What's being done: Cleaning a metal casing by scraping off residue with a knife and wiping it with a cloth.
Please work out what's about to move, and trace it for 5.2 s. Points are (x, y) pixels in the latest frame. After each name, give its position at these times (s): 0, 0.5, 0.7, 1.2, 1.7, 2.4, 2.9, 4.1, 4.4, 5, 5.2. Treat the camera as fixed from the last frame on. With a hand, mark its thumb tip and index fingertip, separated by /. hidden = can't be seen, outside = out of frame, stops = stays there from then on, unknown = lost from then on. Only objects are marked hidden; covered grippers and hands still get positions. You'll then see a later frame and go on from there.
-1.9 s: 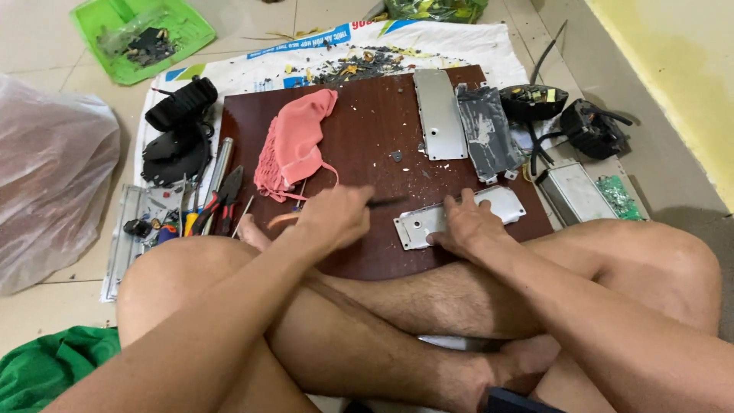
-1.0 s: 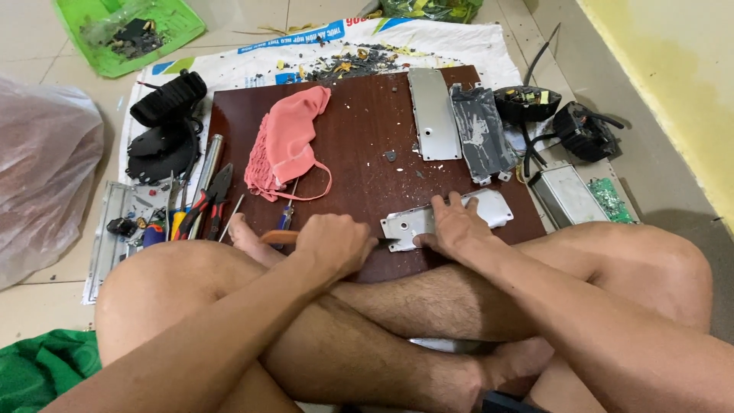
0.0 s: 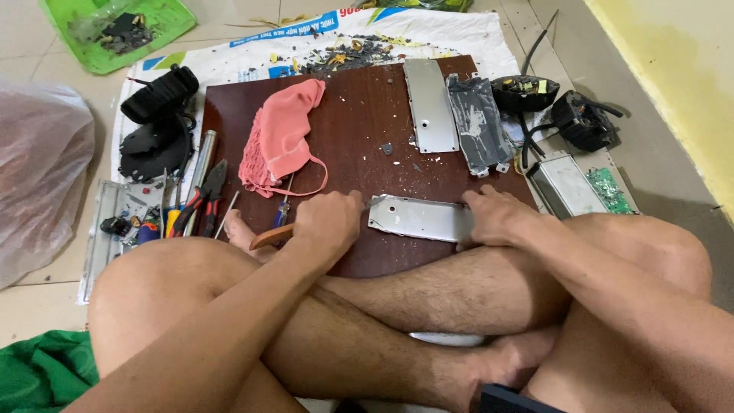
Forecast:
wooden-handled knife: (315, 224) (325, 212) (358, 219) (338, 228) (345, 229) (362, 237) (358, 235) (308, 226) stops
silver metal casing plate: (434, 220) (424, 221) (422, 221) (419, 218) (421, 213) (417, 212) (417, 210) (441, 172) (441, 171) (430, 205) (439, 204)
pink cloth: (281, 135) (281, 135) (281, 135) (281, 135) (281, 135) (281, 135) (281, 135) (287, 126) (283, 126) (346, 157) (336, 124)
left hand: (355, 204)/(346, 213) (349, 196)/(352, 206) (383, 207)/(382, 212) (358, 213)/(358, 218) (369, 216)/(368, 225) (386, 225)/(381, 231) (376, 222)/(373, 231) (321, 169)/(298, 163) (285, 172)/(277, 167) (330, 160)/(333, 146) (359, 149)/(352, 128)
right hand: (459, 244)/(463, 204) (443, 246)/(449, 204) (439, 244)/(449, 208) (436, 242)/(451, 209) (436, 239)/(453, 209) (433, 240)/(450, 212) (431, 239)/(448, 212) (450, 194)/(460, 180) (457, 199)/(457, 177) (480, 233)/(461, 205) (475, 231)/(457, 202)

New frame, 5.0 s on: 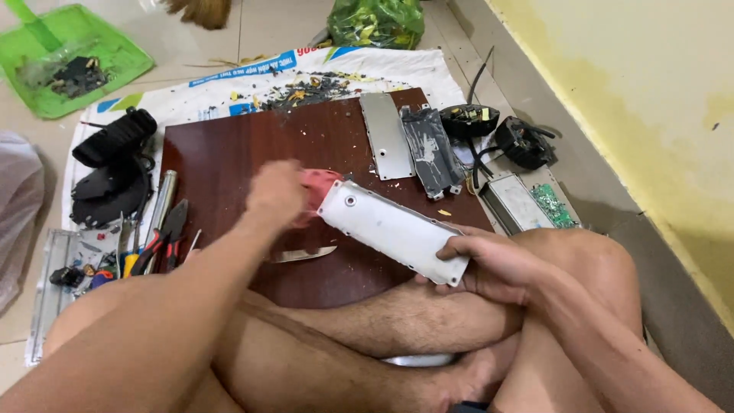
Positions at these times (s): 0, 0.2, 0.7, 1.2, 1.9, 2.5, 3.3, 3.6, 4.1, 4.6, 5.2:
wooden-handled knife: (275, 257) (275, 257) (275, 257) (275, 257) (275, 257) (275, 257) (288, 270) (288, 268) (302, 273) (292, 268) (292, 268)
silver metal casing plate: (393, 232) (401, 231) (405, 229) (385, 214) (665, 187) (650, 270) hidden hidden hidden hidden hidden
silver metal casing plate: (387, 135) (387, 135) (387, 135) (387, 135) (387, 135) (387, 135) (404, 140) (396, 148) (395, 149) (447, 110) (514, 127)
pink cloth: (314, 189) (301, 160) (234, 203) (154, 209) (154, 209) (154, 209) (154, 209) (154, 209) (154, 209) (143, 214) (224, 153)
left hand: (298, 193)/(301, 180) (324, 182)/(317, 162) (169, 185)/(181, 184) (335, 214)/(336, 236) (403, 237)/(407, 246) (437, 219)/(438, 231) (297, 277)/(302, 273) (296, 275)/(303, 275) (315, 271)/(315, 274) (232, 208)/(205, 190) (298, 118)/(294, 104)
right hand: (439, 255)/(423, 230) (435, 255)/(419, 227) (443, 251)/(425, 238) (421, 240)/(411, 229) (698, 251)/(676, 252) (669, 302)/(690, 296) (390, 184)/(413, 173) (413, 164)/(424, 158) (383, 186)/(423, 163) (459, 158)/(455, 142) (516, 166)/(513, 156)

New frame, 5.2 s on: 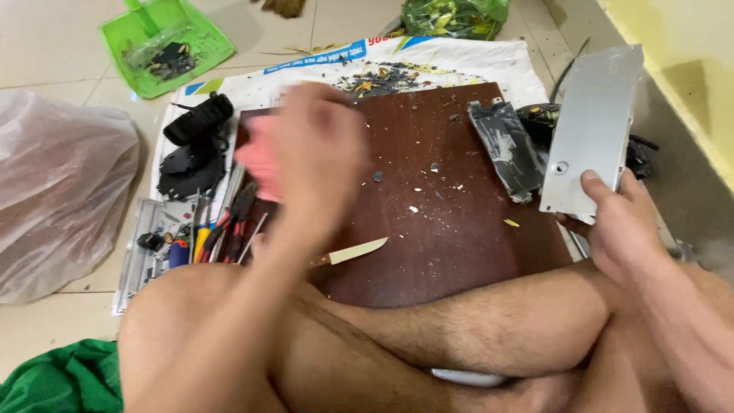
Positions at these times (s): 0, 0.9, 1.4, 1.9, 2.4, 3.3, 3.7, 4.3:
wooden-handled knife: (333, 258) (333, 258) (316, 281) (288, 257) (289, 253) (286, 256) (303, 265) (302, 259)
silver metal casing plate: (593, 132) (514, 165) (413, 229) (419, 241) (426, 235) (399, 260) (406, 260) (405, 257)
pink cloth: (266, 155) (382, 96) (200, 215) stops
left hand: (347, 114)/(343, 99) (364, 98)/(361, 85) (346, 273)/(326, 255) (295, 236)/(297, 240) (308, 236)/(307, 231) (329, 234)/(320, 239) (348, 244)/(335, 248) (335, 241)/(333, 245)
right hand: (591, 178)/(586, 165) (520, 207)/(525, 214) (454, 259)/(440, 244) (470, 266)/(482, 238) (461, 263)/(478, 257) (433, 299)/(439, 250) (435, 298)/(437, 248) (433, 296)/(435, 243)

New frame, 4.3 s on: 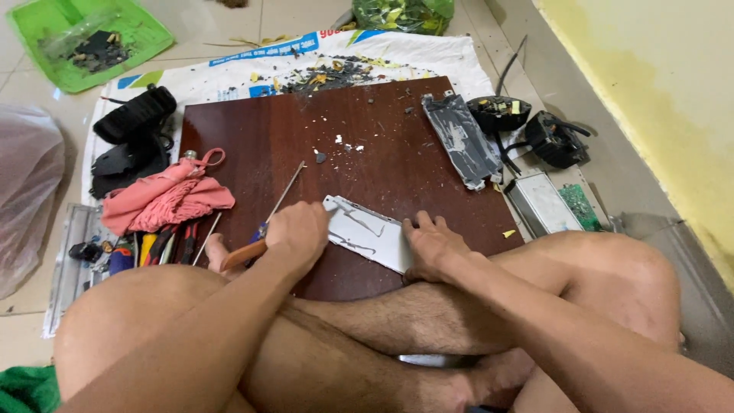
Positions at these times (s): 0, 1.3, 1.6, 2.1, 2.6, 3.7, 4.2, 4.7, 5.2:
wooden-handled knife: (281, 239) (278, 235) (282, 234) (273, 238) (273, 242) (286, 247) (284, 242) (288, 248) (293, 248)
silver metal casing plate: (381, 237) (376, 237) (378, 238) (371, 238) (371, 239) (368, 237) (368, 236) (365, 235) (363, 233)
left hand: (311, 226)/(309, 230) (304, 217)/(304, 224) (307, 218)/(308, 226) (300, 223)/(299, 232) (306, 224)/(301, 234) (317, 234)/(317, 239) (316, 227)/(312, 233) (323, 233)/(319, 243) (330, 235)/(322, 242)
right hand: (408, 274)/(408, 226) (399, 278)/(399, 219) (397, 278)/(400, 221) (395, 279)/(397, 221) (395, 279)/(398, 221) (390, 279)/(399, 222) stops

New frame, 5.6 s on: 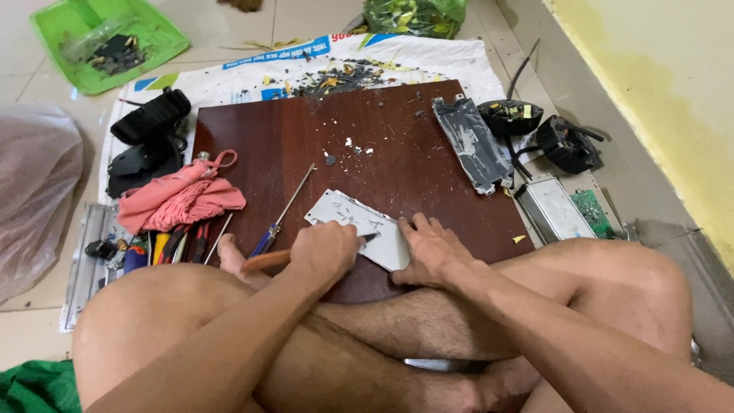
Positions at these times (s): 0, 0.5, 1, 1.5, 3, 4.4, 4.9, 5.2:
wooden-handled knife: (311, 251) (311, 250) (307, 251) (312, 236) (281, 234) (285, 239) (294, 244) (306, 259)
silver metal casing plate: (368, 233) (366, 232) (365, 235) (366, 233) (369, 235) (405, 194) (369, 206) (362, 209)
left hand: (353, 241)/(341, 247) (343, 234)/(338, 240) (335, 232)/(333, 240) (343, 221)/(340, 231) (312, 214)/(309, 221) (332, 237)/(339, 238) (352, 244)/(344, 249) (352, 251)/(344, 260)
right hand: (390, 279)/(404, 222) (391, 280)/(404, 221) (391, 282)/(400, 222) (382, 278)/(398, 225) (387, 278)/(397, 222) (388, 231)/(393, 243) (413, 247)/(413, 238) (401, 249)/(410, 245)

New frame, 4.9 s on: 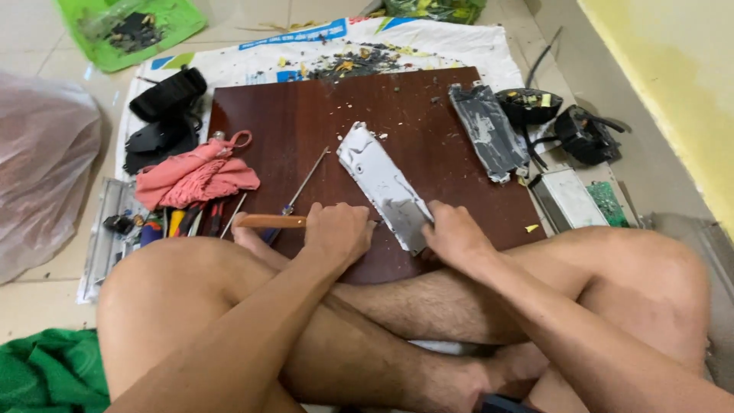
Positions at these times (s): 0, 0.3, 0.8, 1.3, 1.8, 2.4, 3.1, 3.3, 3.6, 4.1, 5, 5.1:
wooden-handled knife: (310, 223) (320, 238) (318, 237) (323, 237) stops
left hand: (367, 225)/(358, 229) (366, 233)/(357, 241) (362, 227)/(357, 237) (377, 231)/(363, 236) (377, 236)/(363, 241) (369, 233)/(365, 240) (371, 239)/(369, 248) stops
right hand: (427, 231)/(427, 223) (416, 232)/(424, 229) (416, 234)/(425, 224) (417, 235)/(423, 224) (416, 236)/(425, 223) (414, 235)/(423, 225) (414, 236)/(424, 226) (411, 236)/(419, 227) (412, 235)/(419, 224) (414, 235)/(421, 222) (416, 228)/(425, 222) (417, 227)/(425, 222)

